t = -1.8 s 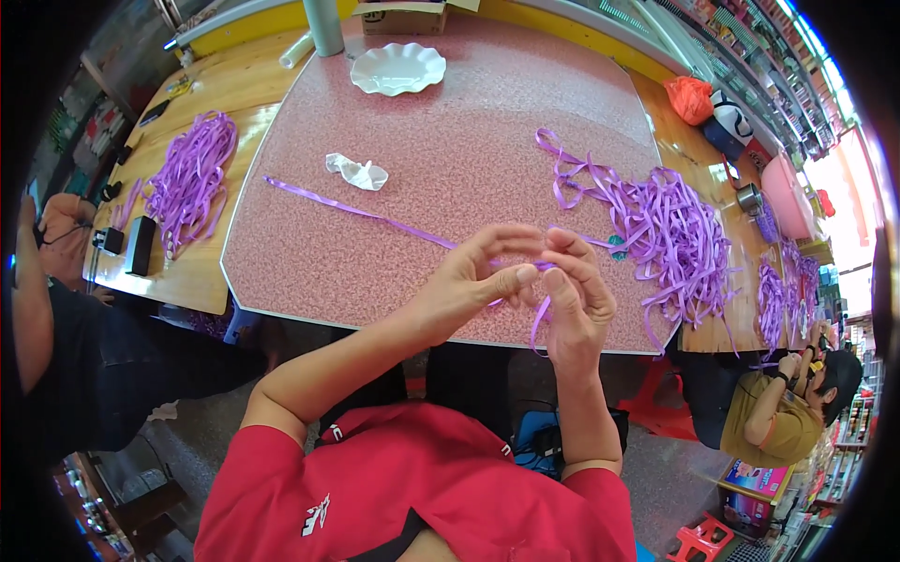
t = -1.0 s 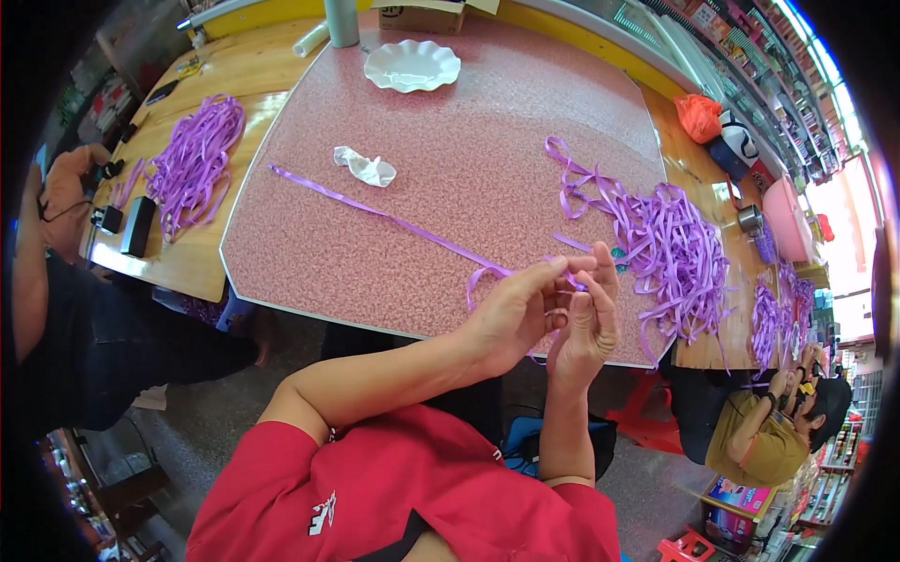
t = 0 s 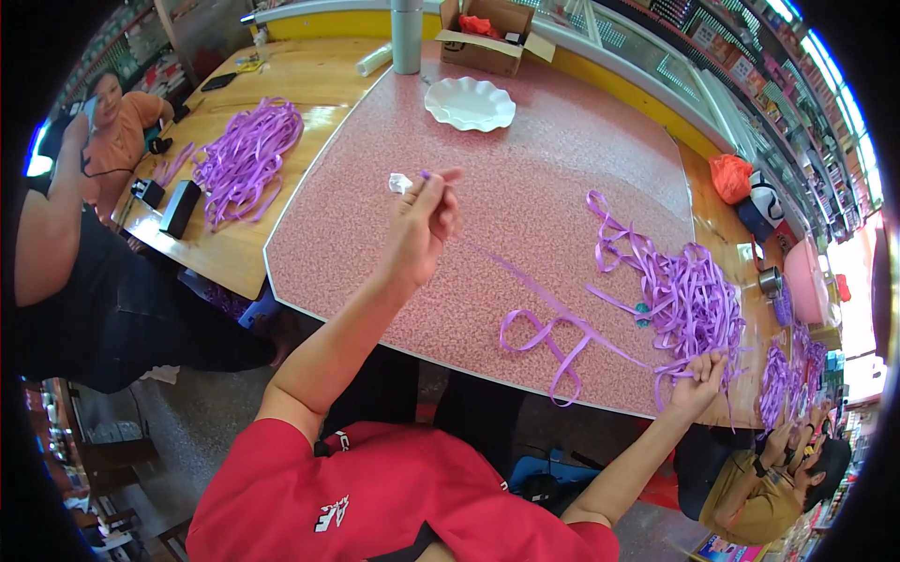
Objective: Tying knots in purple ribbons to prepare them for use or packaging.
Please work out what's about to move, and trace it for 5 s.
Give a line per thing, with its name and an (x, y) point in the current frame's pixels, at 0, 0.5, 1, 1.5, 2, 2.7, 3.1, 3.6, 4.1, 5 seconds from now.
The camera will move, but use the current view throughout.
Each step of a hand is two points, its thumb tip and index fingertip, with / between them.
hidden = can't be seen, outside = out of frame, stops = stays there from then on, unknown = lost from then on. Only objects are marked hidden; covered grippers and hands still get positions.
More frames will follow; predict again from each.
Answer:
purple ribbon with clasp ends: (560, 316) (555, 333) (549, 331) (548, 329) (547, 329) (554, 331) (551, 328) (557, 339) (563, 350) (564, 349)
left hand: (427, 179)/(452, 172) (550, 283)/(567, 265) (554, 292)/(558, 287) (548, 287)/(555, 286) (537, 272)/(551, 280) (536, 276)/(557, 284) (533, 279)/(552, 297) (524, 285)/(550, 299) (542, 295)/(556, 306) (555, 317)/(558, 317)
right hand: (726, 361)/(723, 348) (574, 289)/(572, 271) (569, 291)/(573, 282) (575, 296)/(574, 278) (606, 288)/(596, 267) (579, 310)/(580, 285) (562, 317)/(566, 300) (550, 323)/(565, 308) (571, 319)/(582, 301) (571, 318)/(577, 311)

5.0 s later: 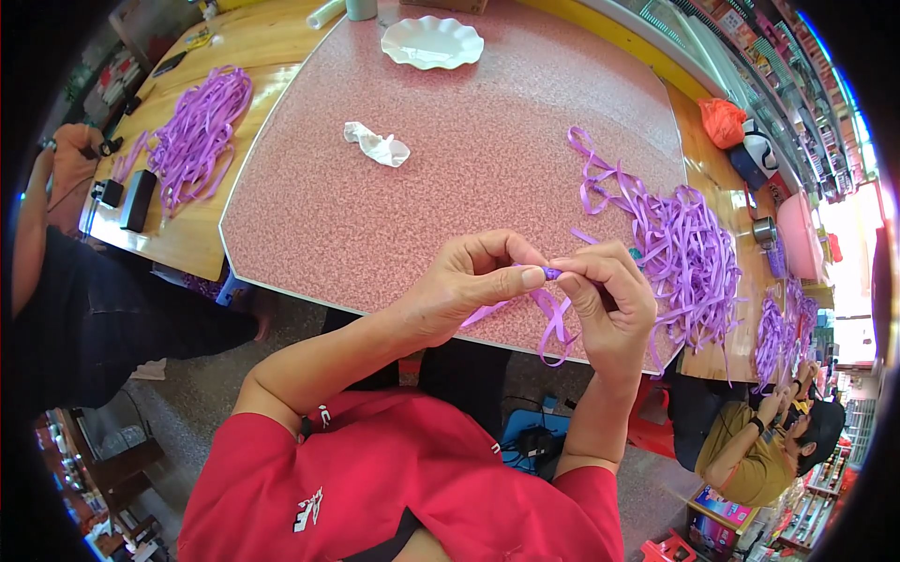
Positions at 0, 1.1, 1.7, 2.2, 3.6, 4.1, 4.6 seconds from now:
purple ribbon with clasp ends: (550, 309) (548, 303) (540, 294) (528, 283) (515, 285) (543, 275) (526, 275)
left hand: (537, 273)/(542, 271) (536, 282)/(538, 276) (535, 280)/(535, 273) (526, 261)/(526, 259) (533, 258)/(518, 257) (538, 154)/(540, 185) (522, 215)/(530, 205)
right hand: (557, 273)/(564, 264) (557, 278)/(565, 267) (547, 274)/(553, 264) (545, 263)/(548, 247) (523, 271)/(531, 254) (550, 188)/(553, 167) (547, 218)/(555, 208)

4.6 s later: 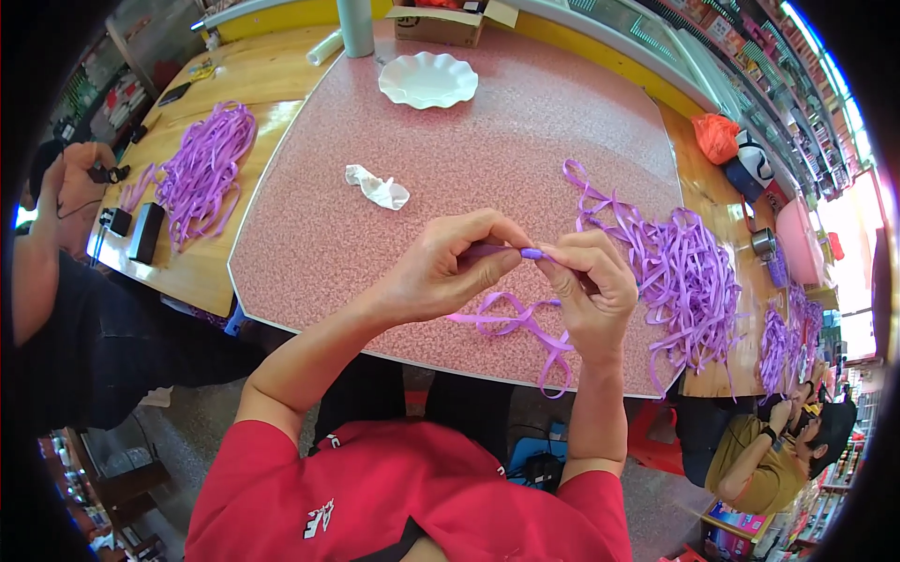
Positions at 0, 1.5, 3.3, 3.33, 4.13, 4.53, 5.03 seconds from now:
purple ribbon strand: hidden (522, 239) (533, 232) (533, 232) (539, 234) (527, 224) (522, 217)
left hand: (515, 259)/(523, 249) (505, 251)/(522, 225) (520, 213)/(506, 223) (519, 212)/(505, 221) (522, 219)/(517, 232) (517, 226)/(513, 229) (516, 226)/(512, 219)
right hand: (540, 260)/(547, 251) (521, 242)/(524, 240) (523, 227)/(527, 219) (523, 227)/(527, 219) (529, 229)/(535, 221) (535, 227)/(533, 217) (529, 223)/(526, 227)

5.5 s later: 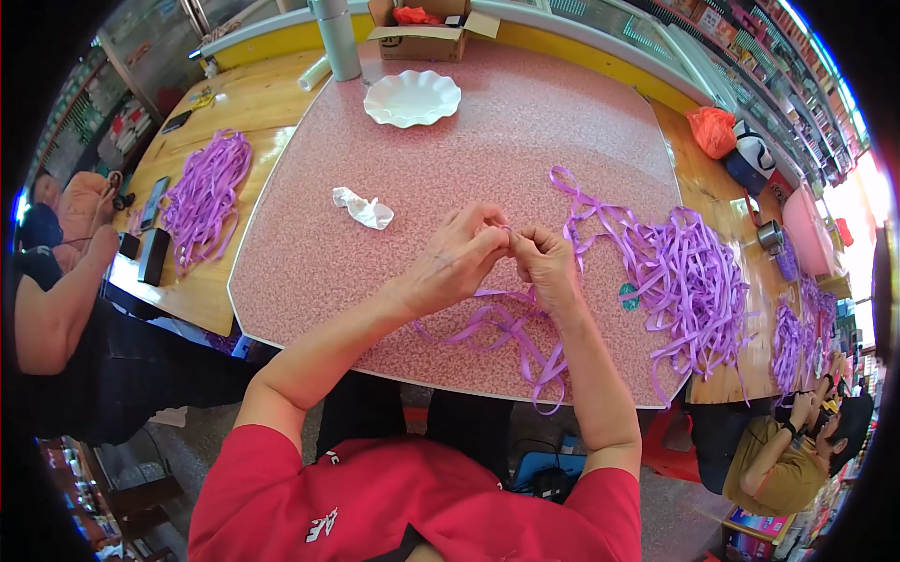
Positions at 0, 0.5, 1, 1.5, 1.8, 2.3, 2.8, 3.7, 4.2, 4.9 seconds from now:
purple ribbon strand: (508, 229) (510, 239) (509, 234) (508, 234) (509, 234) (511, 231) (507, 231) (512, 237) (513, 239) (521, 246)
left hand: (500, 252)/(502, 244) (498, 223)/(501, 231) (503, 237)/(504, 233) stops

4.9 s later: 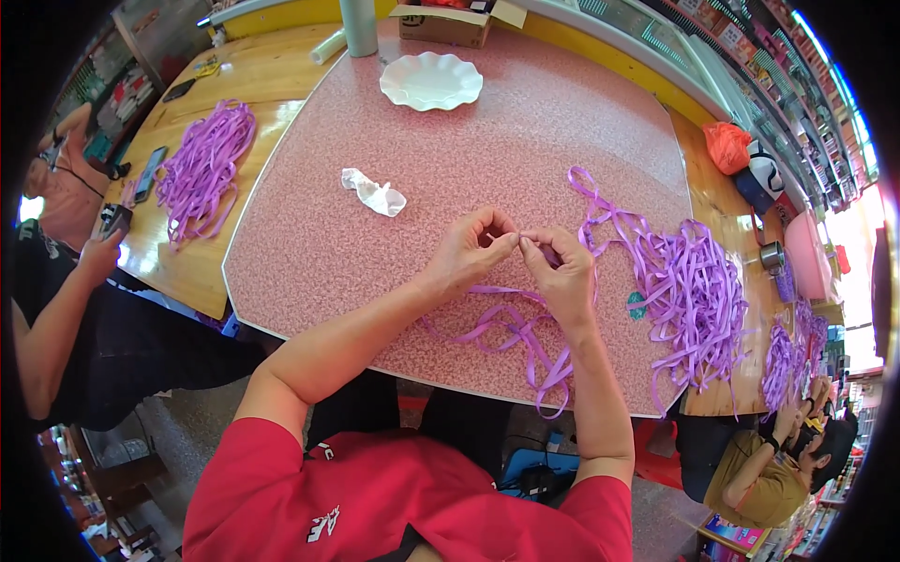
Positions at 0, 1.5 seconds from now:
purple ribbon strand: (537, 246) (585, 298)
left hand: (515, 238)/(513, 236) (466, 297)/(476, 268)
right hand: (526, 244)/(524, 235) (482, 277)/(487, 276)

